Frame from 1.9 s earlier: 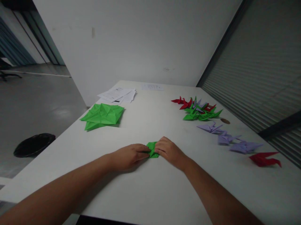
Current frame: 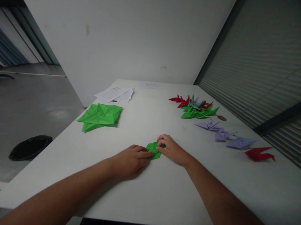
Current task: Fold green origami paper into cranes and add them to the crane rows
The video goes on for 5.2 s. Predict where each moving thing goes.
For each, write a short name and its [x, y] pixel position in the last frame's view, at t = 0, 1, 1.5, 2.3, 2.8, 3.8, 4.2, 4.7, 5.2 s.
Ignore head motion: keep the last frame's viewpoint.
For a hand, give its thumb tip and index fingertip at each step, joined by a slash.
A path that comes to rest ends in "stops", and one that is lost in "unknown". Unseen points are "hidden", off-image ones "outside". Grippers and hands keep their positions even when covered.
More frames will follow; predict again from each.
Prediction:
partly folded green origami crane: [153, 151] [153, 154] [153, 155] [151, 153] [149, 146] stops
left hand: [145, 166]/[154, 161] [150, 187]/[158, 163] [150, 185]/[158, 164] [149, 184]/[159, 165] [143, 166]/[149, 152] [147, 163]/[149, 148] [146, 162]/[150, 149] [145, 162]/[150, 151] [144, 162]/[151, 154]
right hand: [157, 148]/[158, 150] [157, 151]/[156, 148] [157, 151]/[156, 149] [158, 152]/[151, 150] [158, 155]/[155, 153] [151, 165]/[148, 161] [151, 165]/[149, 159] [155, 167]/[150, 163] unknown

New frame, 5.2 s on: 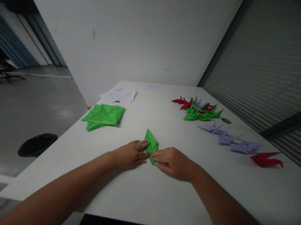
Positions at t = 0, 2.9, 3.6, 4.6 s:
left hand: [145, 162]/[152, 155] [150, 159]/[150, 143] [149, 159]/[150, 144] [146, 164]/[152, 158]

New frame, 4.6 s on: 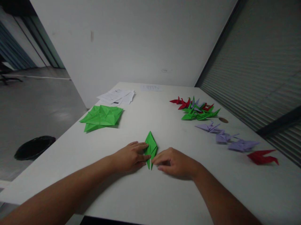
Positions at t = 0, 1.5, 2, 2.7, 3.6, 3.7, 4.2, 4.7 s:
partly folded green origami crane: [150, 149] [153, 157] stops
left hand: [144, 164]/[151, 158] [144, 171]/[152, 167] [143, 179]/[153, 167] [142, 183]/[149, 175] [141, 186]/[146, 183] [142, 185]/[149, 183] [149, 173]/[159, 169] [148, 176]/[158, 171]

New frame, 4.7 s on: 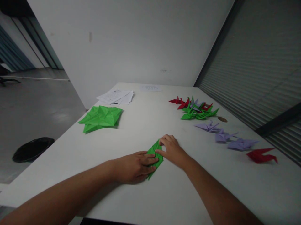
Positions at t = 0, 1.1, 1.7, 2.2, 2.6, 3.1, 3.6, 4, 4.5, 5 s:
partly folded green origami crane: [155, 157] [154, 158] [155, 158] [155, 158] [154, 157] [153, 155] [154, 151] [156, 148] [157, 143] [147, 147]
left hand: [148, 176]/[158, 171] [145, 190]/[159, 173] [144, 189]/[156, 175] [144, 189]/[157, 175] [145, 188]/[156, 174] [146, 186]/[157, 170] [147, 183]/[158, 166] [147, 174]/[158, 158] [147, 168]/[154, 143] [149, 152]/[149, 144]
right hand: [157, 150]/[160, 146] [156, 155]/[159, 147] [157, 154]/[160, 147] [160, 149]/[161, 146] [161, 144]/[160, 146] [159, 143]/[159, 141] [155, 151]/[157, 150] [156, 147]/[158, 148] [158, 153]/[155, 142] [153, 155]/[146, 151]

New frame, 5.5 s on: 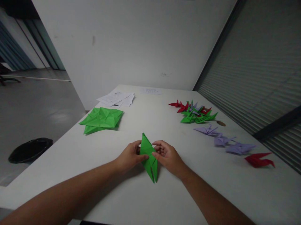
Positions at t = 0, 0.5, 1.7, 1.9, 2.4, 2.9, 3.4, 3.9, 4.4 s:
partly folded green origami crane: [149, 156] [151, 162] [151, 165] stops
left hand: [152, 158]/[149, 147] [147, 159]/[147, 149] [146, 169]/[153, 169] [145, 169]/[153, 169] [146, 170]/[152, 168] [146, 169]/[153, 168] [143, 176]/[151, 178] [141, 178]/[151, 181] [139, 184]/[148, 188]
right hand: [152, 153]/[152, 146] [151, 159]/[151, 150] [158, 165]/[155, 167] [156, 165]/[153, 167] [152, 162]/[153, 163] [152, 163]/[155, 160] [154, 160]/[158, 156] [154, 158]/[160, 154] [154, 155]/[161, 152]

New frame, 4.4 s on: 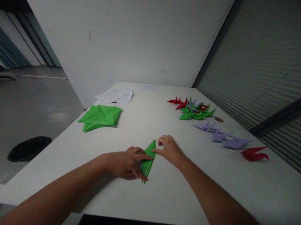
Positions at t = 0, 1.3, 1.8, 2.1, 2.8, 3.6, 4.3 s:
partly folded green origami crane: [149, 159] [147, 152] [146, 154] [147, 155] [149, 155] [152, 153] [155, 155]
left hand: [138, 178]/[146, 182] [140, 164]/[147, 159] [139, 168]/[147, 164] [140, 171]/[146, 167] [140, 167]/[146, 167] [143, 167]/[153, 162] [145, 168]/[152, 160]
right hand: [153, 150]/[159, 147] [154, 155]/[147, 153] [152, 156]/[149, 156] [151, 155]/[152, 153] [152, 155]/[155, 148] [158, 147]/[160, 145] [155, 150]/[154, 152]

